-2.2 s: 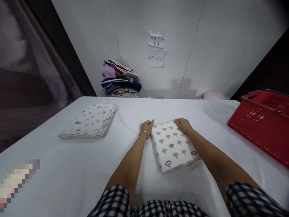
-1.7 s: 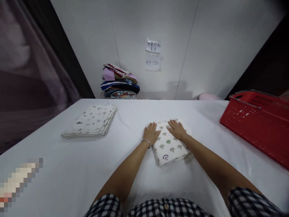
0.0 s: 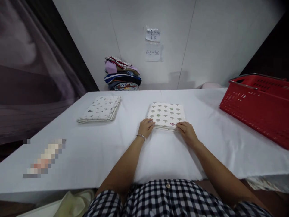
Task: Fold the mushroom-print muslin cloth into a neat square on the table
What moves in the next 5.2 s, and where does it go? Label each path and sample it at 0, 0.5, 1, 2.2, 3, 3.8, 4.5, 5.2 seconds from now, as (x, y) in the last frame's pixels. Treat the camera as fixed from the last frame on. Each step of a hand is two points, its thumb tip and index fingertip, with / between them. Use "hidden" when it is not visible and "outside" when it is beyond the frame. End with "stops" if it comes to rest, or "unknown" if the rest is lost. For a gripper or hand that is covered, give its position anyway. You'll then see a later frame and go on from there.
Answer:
right hand: (178, 127)/(174, 126) (178, 127)/(175, 126) (178, 127)/(174, 125) (178, 127)/(175, 125) (177, 129)/(174, 125) (177, 126)/(175, 124) (177, 127)/(174, 125) (171, 128)/(167, 124)

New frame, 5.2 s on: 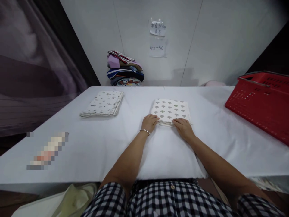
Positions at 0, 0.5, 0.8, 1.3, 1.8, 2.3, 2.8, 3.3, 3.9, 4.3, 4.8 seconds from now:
white mushroom-print muslin cloth: (171, 112) (171, 112) (171, 112) (170, 112) (170, 111) (170, 111) (170, 112) (170, 111) (171, 108) (193, 100) (175, 116)
left hand: (157, 121)/(160, 119) (152, 120)/(155, 118) (152, 120)/(154, 118) (157, 121)/(159, 119) (160, 122)/(162, 119) (162, 123)/(162, 123) (159, 123)/(162, 118) (152, 123)/(161, 116) (154, 120)/(162, 112) (171, 117)/(173, 100) (156, 115)/(155, 111)
right hand: (175, 125)/(171, 121) (176, 124)/(172, 122) (175, 124)/(171, 121) (178, 125)/(174, 120) (180, 125)/(176, 120) (183, 126)/(181, 123) (184, 127)/(181, 121) (189, 126)/(181, 120) (192, 116)/(185, 110) (211, 83)/(210, 68) (171, 91)/(168, 83)

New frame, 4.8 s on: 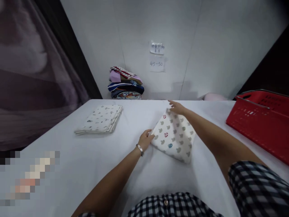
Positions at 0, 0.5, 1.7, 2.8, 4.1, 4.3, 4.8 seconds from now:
left hand: (155, 135)/(153, 130) (155, 132)/(154, 132) (156, 133)/(159, 132) (160, 127)/(156, 126) (157, 125)/(156, 126) stops
right hand: (170, 109)/(167, 100) (164, 128)/(160, 123) (170, 122)/(167, 117) (177, 130)/(173, 129) (171, 120)/(172, 112) (167, 117)/(167, 114) (166, 116)/(168, 118)

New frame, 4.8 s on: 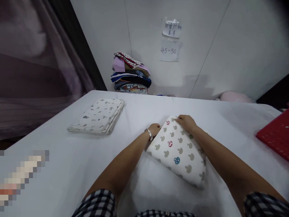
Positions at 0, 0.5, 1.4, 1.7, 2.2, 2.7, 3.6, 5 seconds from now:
left hand: (163, 130)/(162, 130) (164, 127)/(162, 131) (166, 126)/(162, 131) (165, 126)/(162, 130) (165, 126)/(161, 131) (166, 126)/(162, 131) (166, 130)/(160, 132) (162, 140)/(158, 136)
right hand: (176, 119)/(178, 121) (176, 119)/(178, 121) (187, 124)/(190, 125) (183, 123)/(187, 123) (180, 120)/(183, 122) (177, 117)/(180, 120) (172, 123)/(172, 117) (167, 126)/(168, 121)

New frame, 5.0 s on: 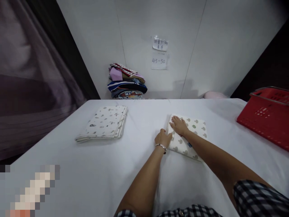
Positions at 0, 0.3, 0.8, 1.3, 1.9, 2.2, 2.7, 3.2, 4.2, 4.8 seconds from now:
white mushroom-print muslin cloth: (187, 136) (188, 137) (188, 134) (197, 135) (199, 134) stops
left hand: (171, 134)/(165, 132) (170, 133)/(165, 132) (173, 134)/(167, 132) (184, 140)/(180, 140) (181, 138)/(180, 137) (180, 138)/(179, 135) (180, 139)/(182, 136) (182, 138)/(183, 137) (183, 136)/(184, 140) (180, 135)/(182, 138)
right hand: (171, 123)/(171, 119) (171, 124)/(171, 119) (195, 155)/(190, 144) (210, 147)/(203, 140) (187, 141)/(186, 138) (185, 137)/(185, 138) (188, 139)/(186, 138) (189, 139)/(184, 136) (189, 136)/(184, 132) (188, 137)/(183, 133)

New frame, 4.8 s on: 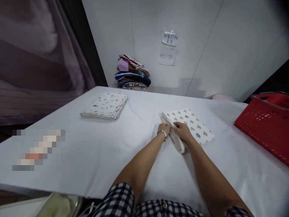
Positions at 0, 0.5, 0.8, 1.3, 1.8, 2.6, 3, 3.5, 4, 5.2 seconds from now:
left hand: (170, 126)/(170, 129) (168, 126)/(169, 128) (168, 125)/(169, 126) (170, 125)/(168, 128) (170, 124)/(168, 128) (169, 124)/(169, 126) (167, 122)/(168, 124) (167, 121)/(166, 125) unknown
right hand: (175, 129)/(172, 125) (175, 129)/(171, 126) (174, 128)/(171, 126) (173, 127)/(171, 126) (173, 127)/(171, 126) (174, 127)/(171, 126) (174, 127)/(172, 126) (174, 125)/(172, 127) (174, 125)/(172, 127) (190, 134)/(187, 132)

